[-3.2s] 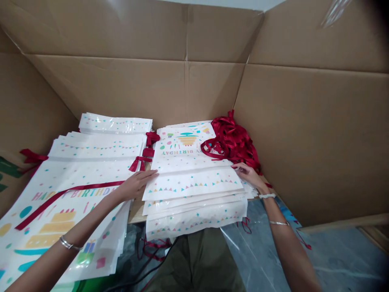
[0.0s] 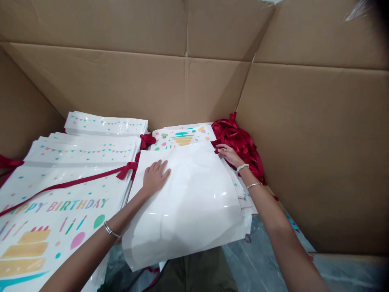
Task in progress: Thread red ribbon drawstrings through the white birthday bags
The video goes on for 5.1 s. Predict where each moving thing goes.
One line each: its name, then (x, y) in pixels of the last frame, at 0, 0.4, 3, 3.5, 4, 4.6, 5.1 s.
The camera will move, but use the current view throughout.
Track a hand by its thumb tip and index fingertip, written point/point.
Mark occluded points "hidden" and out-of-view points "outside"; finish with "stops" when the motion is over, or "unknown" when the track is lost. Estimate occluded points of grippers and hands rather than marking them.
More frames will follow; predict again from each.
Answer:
white birthday bag: (185, 203) (184, 202) (183, 218) (184, 208) (183, 198) (181, 198) (167, 194)
red ribbon drawstring: (82, 180) (90, 182) hidden (190, 157) (188, 157) (192, 159) (191, 162)
left hand: (168, 170)/(166, 162) (169, 170)/(167, 162) (190, 155)/(189, 157) (186, 151)/(187, 155) (186, 149)/(188, 152) (152, 157)/(152, 161) (121, 161)/(117, 163)
right hand: (217, 150)/(217, 147) (245, 134)/(246, 131) unknown

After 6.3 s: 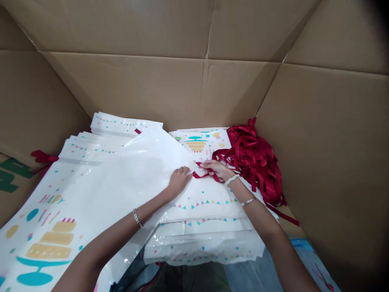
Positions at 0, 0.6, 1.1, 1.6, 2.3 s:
white birthday bag: (125, 199) (126, 190) (129, 185) (131, 179) (131, 178)
left hand: (191, 174)/(190, 173) (192, 177)/(193, 181) unknown
right hand: (196, 165)/(202, 168) (201, 174)/(201, 172) (200, 169)/(203, 171) stops

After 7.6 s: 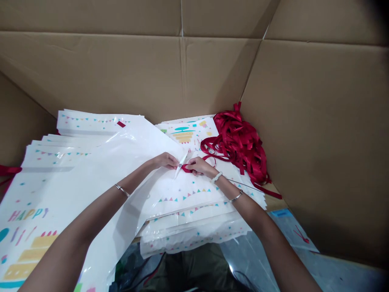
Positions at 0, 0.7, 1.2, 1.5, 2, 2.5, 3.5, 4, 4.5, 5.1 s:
white birthday bag: (115, 174) (115, 176) (113, 180) (114, 181) (111, 181) (110, 182) (112, 182) (114, 184) (114, 181) (116, 177)
thin metal threading rod: (240, 182) (242, 180) (245, 176) (245, 179) (244, 182) (243, 181) (243, 178) (246, 186) (248, 188) (242, 182)

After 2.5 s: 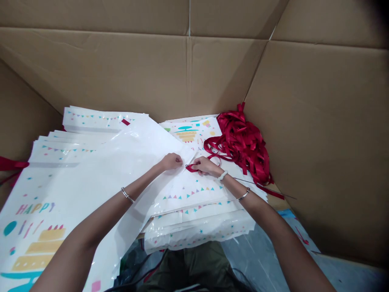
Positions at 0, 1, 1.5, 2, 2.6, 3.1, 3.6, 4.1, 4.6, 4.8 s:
thin metal threading rod: (246, 181) (247, 177) (249, 185) (251, 188) (245, 182) (242, 179) (241, 179) (243, 180) (242, 173) (243, 168)
right hand: (192, 167)/(194, 170) (191, 167)/(193, 170) (194, 167)/(199, 169) (196, 166)/(201, 170) (187, 162)/(188, 162) (186, 162)/(187, 162) (189, 164)/(192, 168) stops

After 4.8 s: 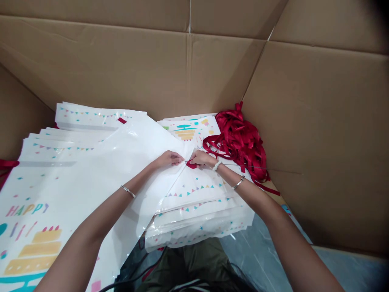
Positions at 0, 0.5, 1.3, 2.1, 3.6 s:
white birthday bag: (115, 177) (115, 179) (119, 184) (115, 187) (110, 195)
red ribbon drawstring: (191, 165) (190, 165) (190, 162) (194, 161) (198, 157)
thin metal threading rod: (242, 166) (241, 173) (234, 166) (218, 165) (227, 164)
right hand: (191, 165)/(194, 166) (188, 163)/(192, 165) (185, 155)/(188, 154) (221, 167)/(219, 163) (210, 156)/(212, 156)

